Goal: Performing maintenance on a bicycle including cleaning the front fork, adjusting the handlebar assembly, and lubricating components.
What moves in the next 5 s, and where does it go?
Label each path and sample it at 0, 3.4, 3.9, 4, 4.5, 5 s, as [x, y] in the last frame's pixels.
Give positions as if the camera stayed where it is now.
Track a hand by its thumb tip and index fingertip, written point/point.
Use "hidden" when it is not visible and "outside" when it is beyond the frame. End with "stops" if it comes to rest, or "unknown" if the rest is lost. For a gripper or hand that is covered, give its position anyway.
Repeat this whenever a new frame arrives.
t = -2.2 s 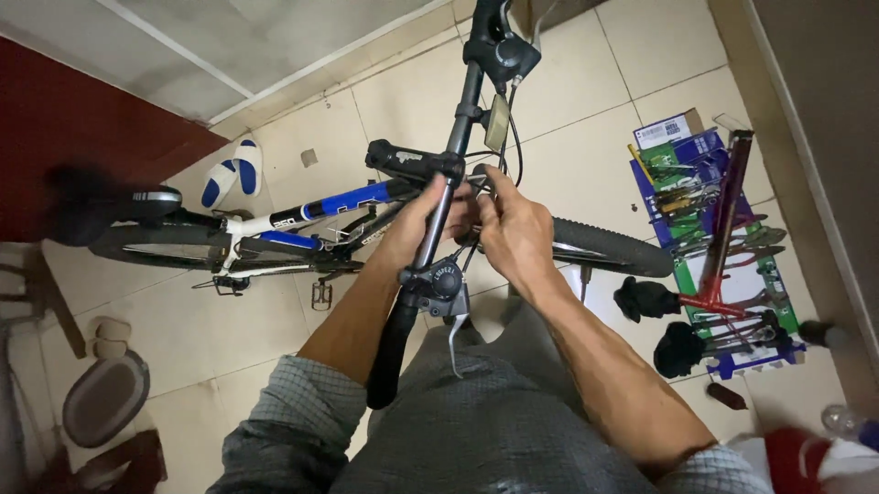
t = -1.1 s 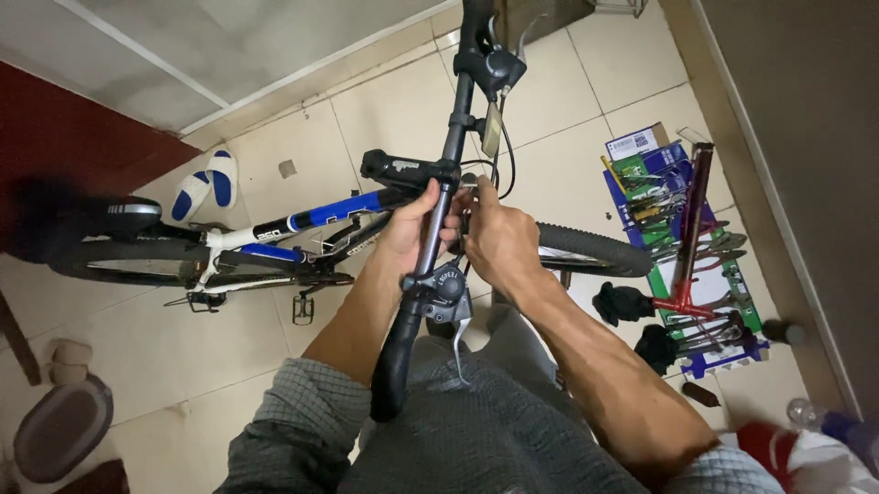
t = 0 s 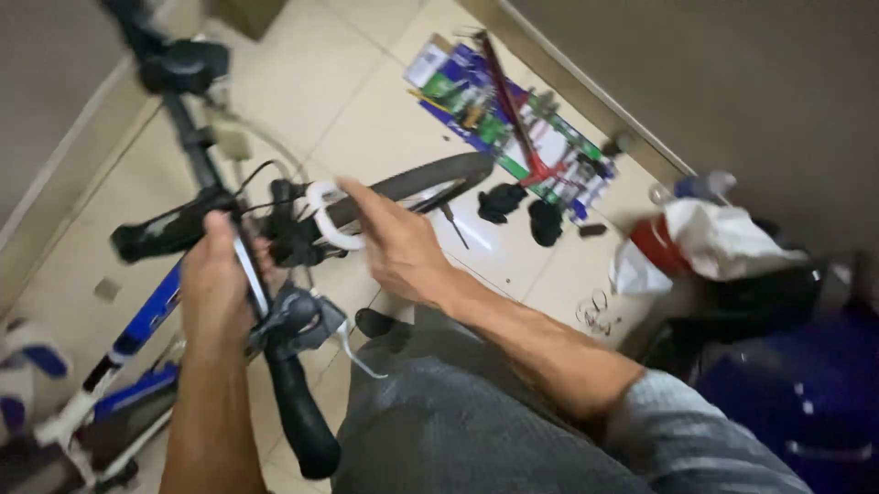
blue, white and black bicycle: [176, 281] hidden [221, 286] [215, 284] [181, 304] [170, 299]
brown oil bottle with nozzle: [593, 229] [606, 185] [521, 104] [465, 114] [333, 149] [312, 152]
right hand: [370, 221]/[342, 175] [610, 180]/[613, 182] [533, 145]/[517, 78] [489, 155]/[463, 88] [334, 178]/[298, 143] [315, 182]/[262, 150]

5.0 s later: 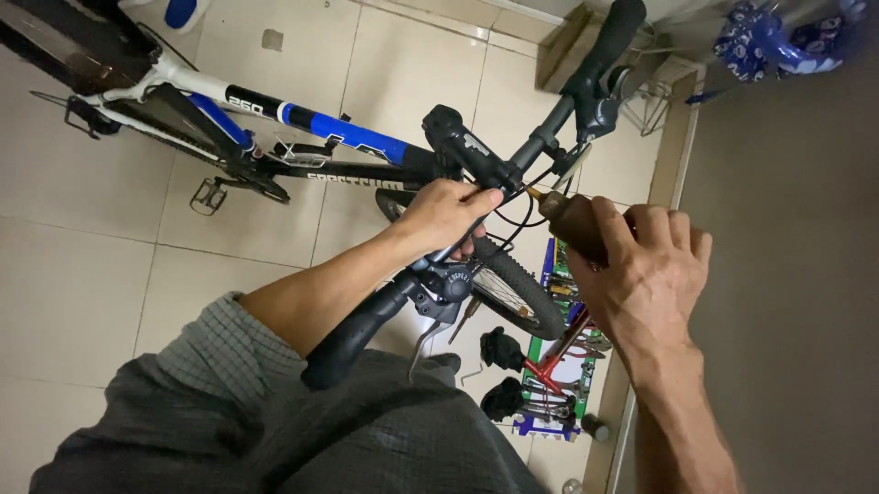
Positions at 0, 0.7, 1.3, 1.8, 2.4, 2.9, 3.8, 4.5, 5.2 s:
blue, white and black bicycle: [398, 154] [392, 149] [395, 149] [399, 149] [399, 150] [400, 149] [408, 150] [418, 152] [423, 157]
brown oil bottle with nozzle: [580, 225] [572, 214] [582, 210] [572, 212] [571, 205] [580, 209] [573, 218] [566, 239] [569, 245]
left hand: [500, 195]/[490, 220] [498, 197]/[493, 218] [496, 196]/[494, 212] [498, 195]/[494, 215] [497, 196]/[495, 210] [497, 196]/[496, 211] [499, 196]/[494, 201] [502, 195]/[492, 211] [483, 177]/[502, 212]
right hand: [576, 250]/[598, 201] [578, 242]/[592, 196] [587, 237]/[605, 193] [575, 239]/[594, 196] [586, 227]/[590, 184] [593, 234]/[603, 191] [579, 247]/[597, 200] [560, 272]/[589, 225] [563, 277]/[594, 237]

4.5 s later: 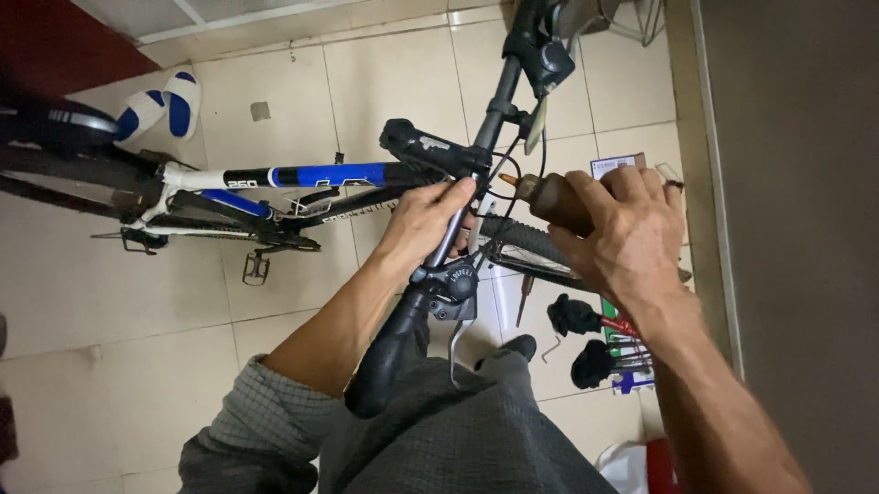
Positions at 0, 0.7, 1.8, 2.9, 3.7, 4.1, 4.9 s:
blue, white and black bicycle: [380, 174] [390, 176] [393, 180] stops
brown oil bottle with nozzle: [556, 199] [560, 204] [543, 203] [545, 202] [574, 217] [555, 214] [558, 209]
left hand: [472, 183]/[473, 200] [450, 173]/[488, 195] [477, 213]/[483, 214] [479, 214]/[484, 221] [484, 214]/[483, 219] stops
right hand: [562, 232]/[572, 177] [567, 237]/[581, 187] [548, 230]/[554, 186] [556, 225]/[560, 185] [568, 249]/[591, 204] [545, 244]/[572, 197] [551, 242]/[571, 198]

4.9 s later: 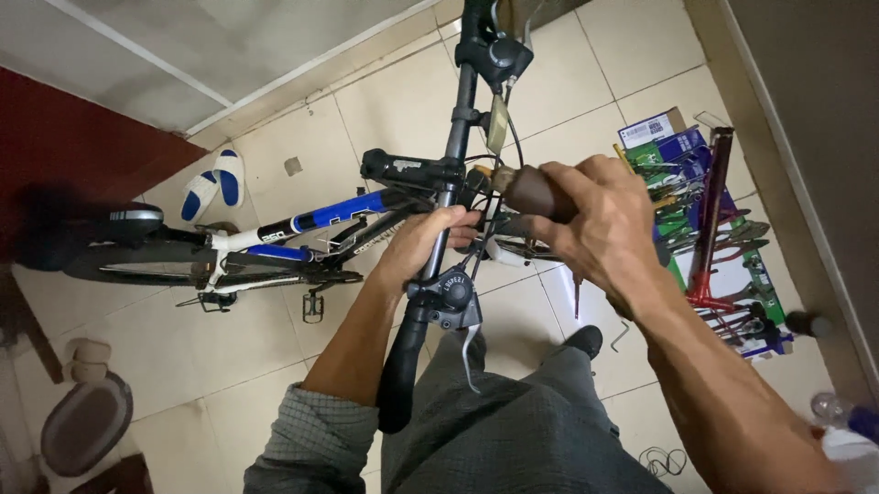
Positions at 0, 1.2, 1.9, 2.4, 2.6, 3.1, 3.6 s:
blue, white and black bicycle: [379, 200] [386, 201] [384, 200] [386, 203] [387, 203] [408, 209] [434, 211]
brown oil bottle with nozzle: [534, 192] [523, 204] [520, 199] [518, 206] [520, 204] [574, 231] [671, 297]
left hand: [461, 208]/[476, 216] [451, 206]/[480, 220] [454, 206]/[484, 219] [457, 207]/[484, 221] [463, 207]/[487, 219] [471, 212]/[484, 226] [476, 235]/[447, 231]
right hand: [536, 226]/[545, 178] [531, 229]/[534, 182] [531, 227]/[535, 181] [524, 235]/[532, 187] [523, 234]/[533, 185] [568, 263]/[585, 212] [664, 333]/[663, 274]

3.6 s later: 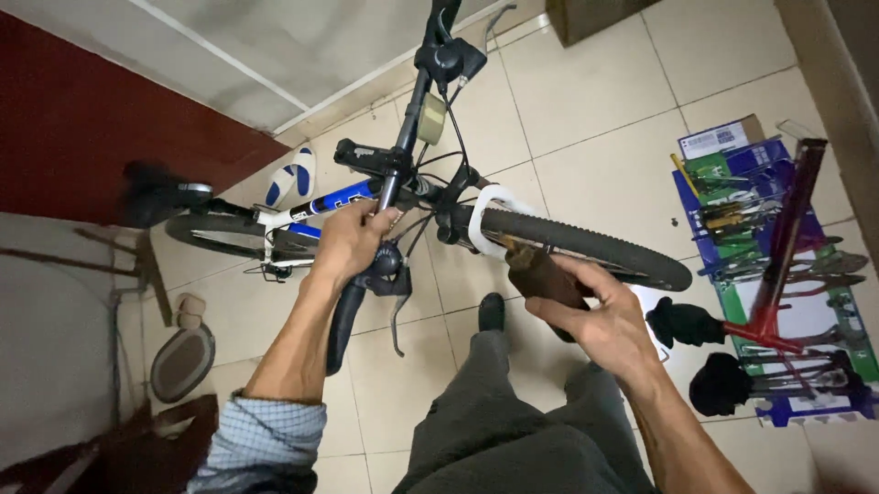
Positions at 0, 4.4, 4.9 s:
blue, white and black bicycle: [365, 189] hidden [413, 218]
black rag: [683, 324] [682, 303] hidden
right hand: [522, 312]/[548, 261] [667, 311]/[684, 307] unknown

